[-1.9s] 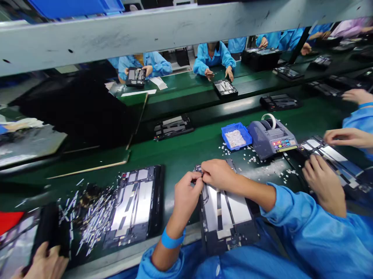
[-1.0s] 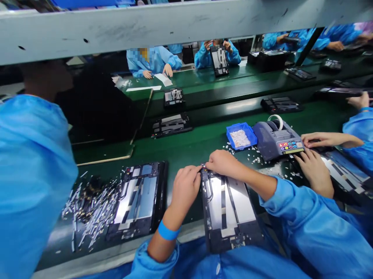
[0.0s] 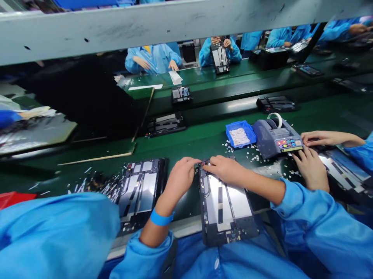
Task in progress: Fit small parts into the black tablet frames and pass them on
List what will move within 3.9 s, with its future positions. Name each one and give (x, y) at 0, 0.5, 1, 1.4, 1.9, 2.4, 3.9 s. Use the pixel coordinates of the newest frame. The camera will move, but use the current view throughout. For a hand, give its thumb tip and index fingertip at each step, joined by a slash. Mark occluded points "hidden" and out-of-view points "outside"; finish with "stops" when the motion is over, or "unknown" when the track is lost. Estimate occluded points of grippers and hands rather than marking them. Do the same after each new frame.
left hand: (191, 166)/(201, 161) (206, 161)/(202, 161) (206, 158)/(202, 159) (205, 158)/(205, 157) (200, 156)/(200, 159) (201, 175)/(205, 176) (204, 161)/(203, 162)
right hand: (212, 171)/(204, 168) (218, 162)/(211, 163) (293, 148)/(290, 156) (270, 153)/(268, 157) (223, 157)/(217, 155) (214, 164)/(207, 162) (215, 163)/(210, 163)

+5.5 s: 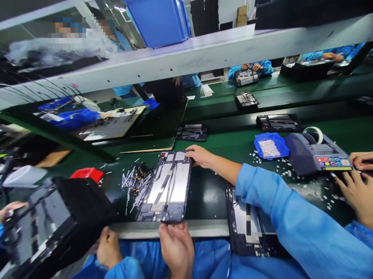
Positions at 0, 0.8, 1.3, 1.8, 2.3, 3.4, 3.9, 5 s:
black tablet frame: (168, 186) (174, 180) stops
black tablet frame: (252, 222) (253, 211) (252, 211) (253, 212) (253, 211) (252, 208) (258, 215) (253, 212)
left hand: (190, 206)/(189, 203) (229, 174)/(239, 169) (228, 174)/(236, 169) (229, 172)/(233, 172) (225, 181)/(230, 174) (222, 178)/(227, 174) (247, 167)/(244, 168) (232, 172)/(232, 177)
right hand: (183, 156)/(184, 153) (245, 166)/(240, 164) (240, 167)/(232, 165) (241, 166)/(234, 165) (244, 169)/(238, 169) (324, 172)/(326, 178) (247, 169)/(243, 171) (243, 175)/(237, 172)

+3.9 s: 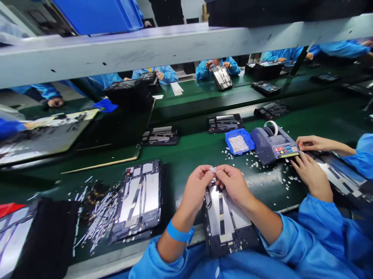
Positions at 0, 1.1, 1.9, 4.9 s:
black tablet frame: (227, 217) (227, 211) (228, 211) (132, 195)
black tablet frames with silver panels: (225, 123) (225, 123) (225, 123) (195, 128)
left hand: (214, 170)/(213, 171) (204, 175)/(205, 180) (205, 174)/(206, 178) unknown
right hand: (215, 171)/(212, 174) (215, 176)/(210, 174) (215, 176)/(210, 174) (201, 119)/(204, 120)

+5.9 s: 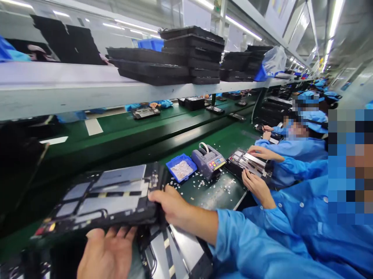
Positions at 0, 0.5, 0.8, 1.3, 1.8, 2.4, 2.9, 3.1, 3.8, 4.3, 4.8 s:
black tablet frames with silver panels: (105, 198) (171, 250) (170, 260) (175, 264) (172, 266) stops
left hand: (109, 217)/(119, 214) (148, 256)/(143, 239) (145, 269)/(136, 249) outside/(127, 258) (129, 243)/(137, 238) (134, 246)/(134, 244) (133, 248)/(136, 246) (134, 251)/(138, 248) (132, 246)/(129, 248) (134, 249)/(132, 251) (133, 247)/(129, 253)
right hand: (144, 198)/(148, 191) (192, 232)/(187, 205) (191, 233)/(186, 208) (196, 237)/(191, 212) (159, 224)/(149, 217) (138, 240)/(131, 243) (142, 239)/(142, 242) (142, 242)/(138, 243) (184, 169)/(185, 170) (143, 240)/(144, 244) (170, 188)/(172, 192)

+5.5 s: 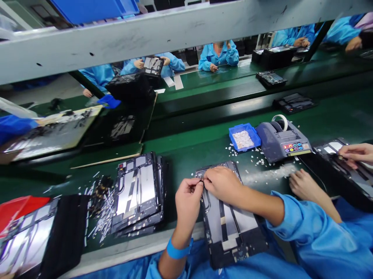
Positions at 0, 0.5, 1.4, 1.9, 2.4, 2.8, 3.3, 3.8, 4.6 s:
black tablet frames with silver panels: (229, 214) (229, 214) (228, 213) (229, 217) (230, 215) (229, 214) (228, 213) (225, 206) (232, 225)
left hand: (201, 183)/(200, 184) (202, 185)/(202, 185) (198, 184)/(196, 183) (191, 182)/(195, 176) (193, 185)/(200, 175) (191, 181)/(199, 174) (199, 172)/(199, 170) (204, 168)/(198, 167) (223, 174)/(222, 173)
right hand: (206, 180)/(207, 182) (209, 179)/(207, 183) (244, 140)/(244, 144) (204, 170)/(207, 176) (204, 170)/(208, 174) (210, 180)/(203, 179) (232, 160)/(227, 163) (291, 155)/(290, 162) (226, 173)/(226, 178)

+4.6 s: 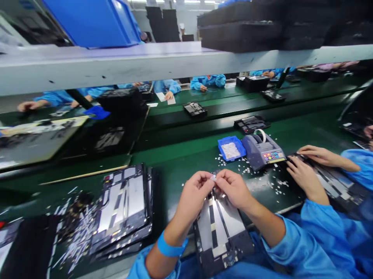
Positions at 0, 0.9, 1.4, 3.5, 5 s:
black tablet frames with silver panels: (221, 226) (220, 223) (219, 224) (140, 207) (118, 213)
stack of black tablet frames: (124, 214) (124, 214) (124, 214) (124, 214) (134, 214)
left hand: (212, 180)/(212, 179) (191, 185)/(192, 189) (193, 180)/(194, 184) (152, 230)/(163, 222) unknown
right hand: (216, 178)/(216, 184) (204, 182)/(199, 181) (204, 181)/(198, 181) (160, 176)/(161, 172) (146, 161)/(145, 173)

